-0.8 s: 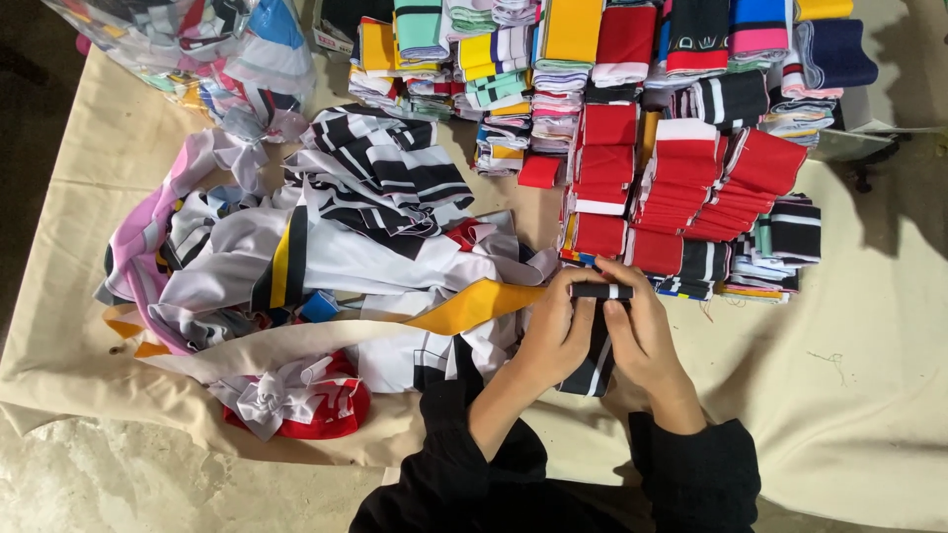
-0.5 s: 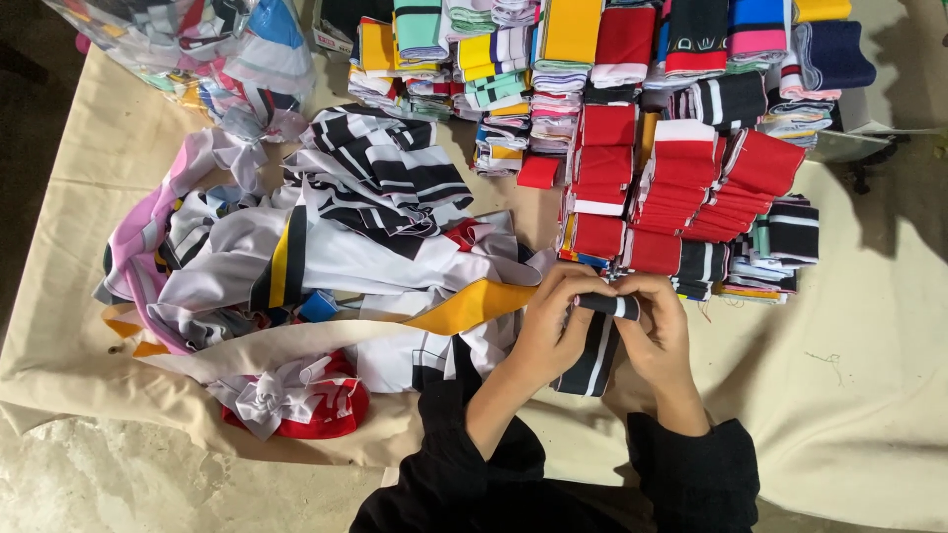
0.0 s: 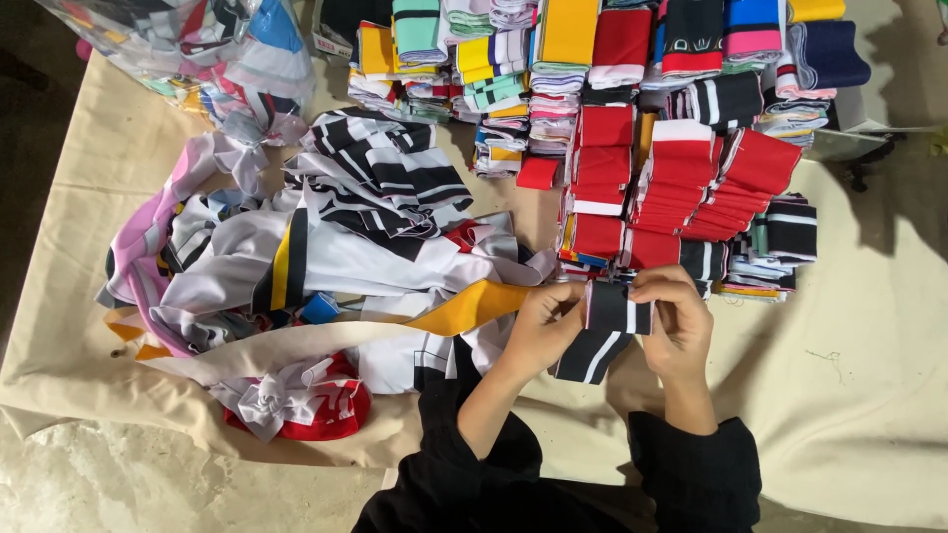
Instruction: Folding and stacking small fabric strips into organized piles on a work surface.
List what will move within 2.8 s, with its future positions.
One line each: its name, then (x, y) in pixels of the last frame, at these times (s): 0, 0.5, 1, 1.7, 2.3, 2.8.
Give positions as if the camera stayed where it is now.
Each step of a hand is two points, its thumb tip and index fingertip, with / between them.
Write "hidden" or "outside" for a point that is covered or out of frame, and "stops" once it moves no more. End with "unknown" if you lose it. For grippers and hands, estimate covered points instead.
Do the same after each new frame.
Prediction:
black fabric strip with white stripes: (607, 323) (591, 326) (590, 307) (602, 312) (599, 303) (591, 295)
left hand: (602, 295)/(613, 308) (575, 275)/(594, 279) (593, 288)/(595, 276) (585, 290)/(597, 285) (594, 289)/(596, 275) (583, 294)/(587, 283)
right hand: (636, 293)/(631, 299) (634, 285)/(612, 292) (615, 301)/(612, 272) (623, 292)/(611, 294) (622, 294)/(610, 283) (593, 312)/(606, 252)

